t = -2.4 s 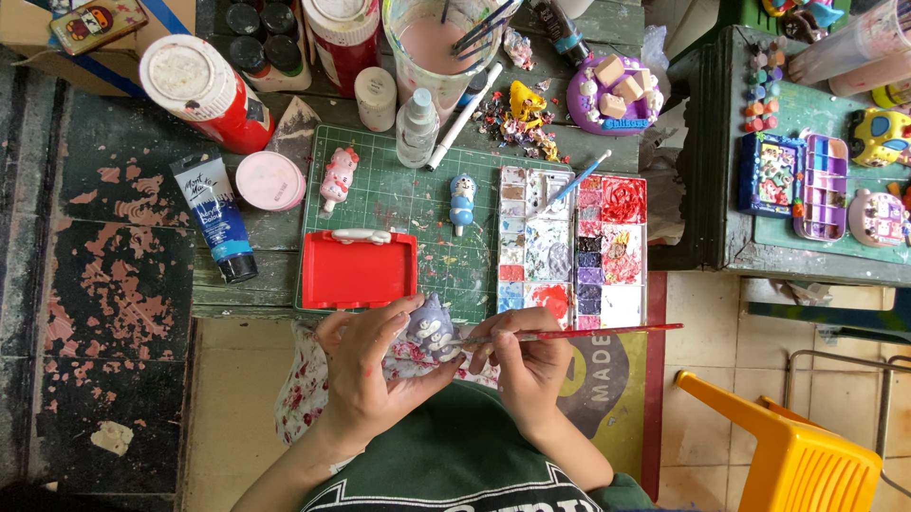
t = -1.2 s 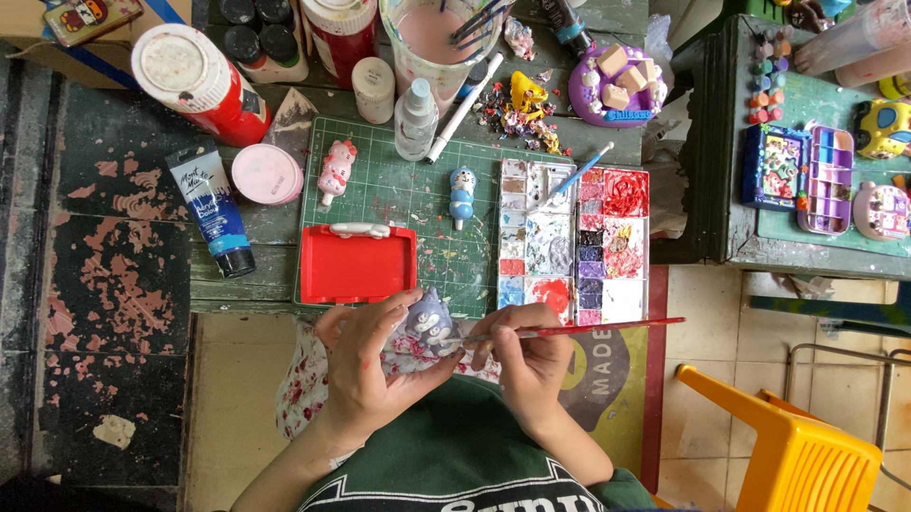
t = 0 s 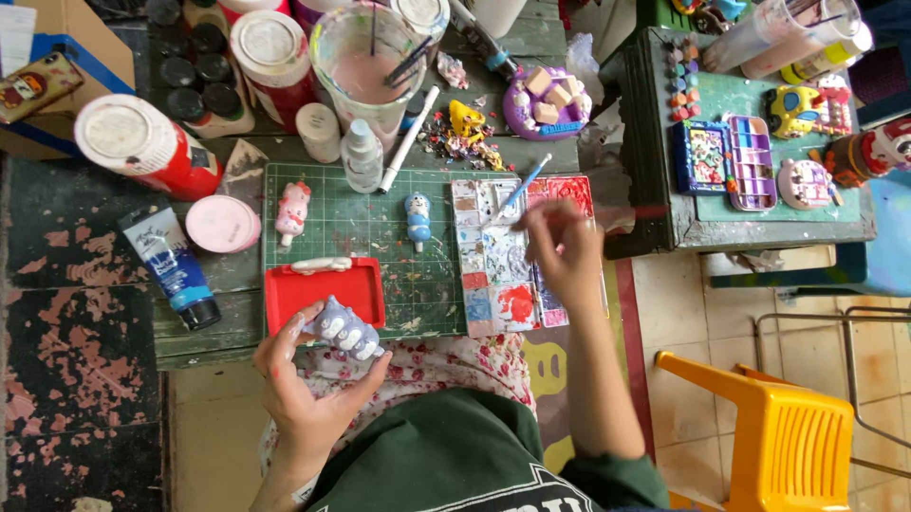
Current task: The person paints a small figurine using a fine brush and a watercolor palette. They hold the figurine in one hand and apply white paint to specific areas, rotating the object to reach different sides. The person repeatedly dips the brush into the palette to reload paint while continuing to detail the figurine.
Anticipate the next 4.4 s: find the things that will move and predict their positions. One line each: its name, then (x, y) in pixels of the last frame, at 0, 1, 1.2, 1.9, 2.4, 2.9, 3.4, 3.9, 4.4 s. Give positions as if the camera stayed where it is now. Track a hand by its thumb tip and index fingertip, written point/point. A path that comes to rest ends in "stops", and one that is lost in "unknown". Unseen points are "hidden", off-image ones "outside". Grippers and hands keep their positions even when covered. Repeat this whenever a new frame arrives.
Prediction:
purple and white figurine: (346, 330) (368, 336) (369, 338) (394, 343) (404, 344) stops
red fine paintbrush: (598, 218) (539, 290) (540, 281) (550, 357) (536, 373) (539, 370) stops
left hand: (383, 350)/(304, 314) (398, 359)/(323, 319) (401, 358)/(325, 320) (422, 368)/(357, 326) (433, 370)/(363, 332) stops
right hand: (524, 211)/(524, 214) (497, 285)/(498, 273) (498, 284)/(499, 271) (486, 346)/(492, 339) (467, 364)/(480, 352) (466, 357)/(481, 349) (467, 353)/(481, 345) stops

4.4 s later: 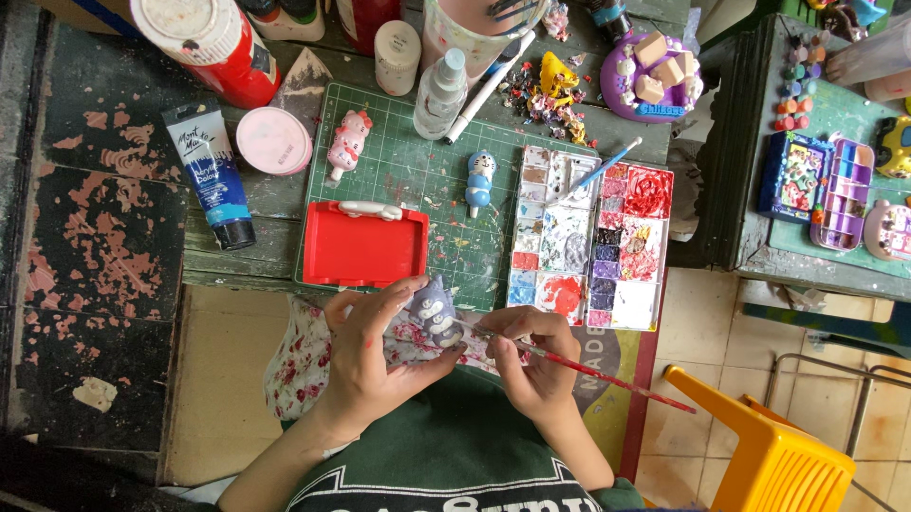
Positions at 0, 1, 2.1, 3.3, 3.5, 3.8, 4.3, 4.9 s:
red fine paintbrush: (575, 366) (601, 363) (580, 339) (587, 340) (587, 338) (587, 338) (585, 340) (589, 356)
right hand: (502, 335)/(516, 329) (531, 332)/(533, 325) (485, 332)/(495, 328) (493, 329)/(500, 324) (496, 328)/(503, 323) (498, 327)/(504, 324) (495, 329)/(503, 325) (490, 337)/(501, 334)

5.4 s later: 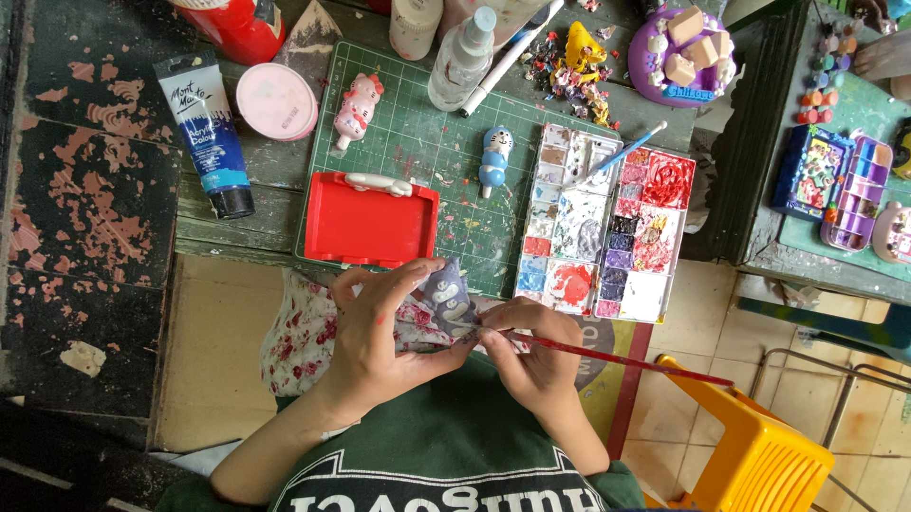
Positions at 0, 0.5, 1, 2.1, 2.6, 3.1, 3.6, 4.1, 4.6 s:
red fine paintbrush: (595, 354) (598, 348) (598, 356) (621, 348) (615, 332) (593, 338) stops
right hand: (483, 326)/(499, 322) (491, 322)/(505, 317) (484, 324)/(501, 320) (524, 315)/(533, 313) (528, 311)/(535, 309) (486, 310)/(503, 307) (495, 308)/(507, 304) (495, 306)/(505, 304) (486, 310)/(501, 306)

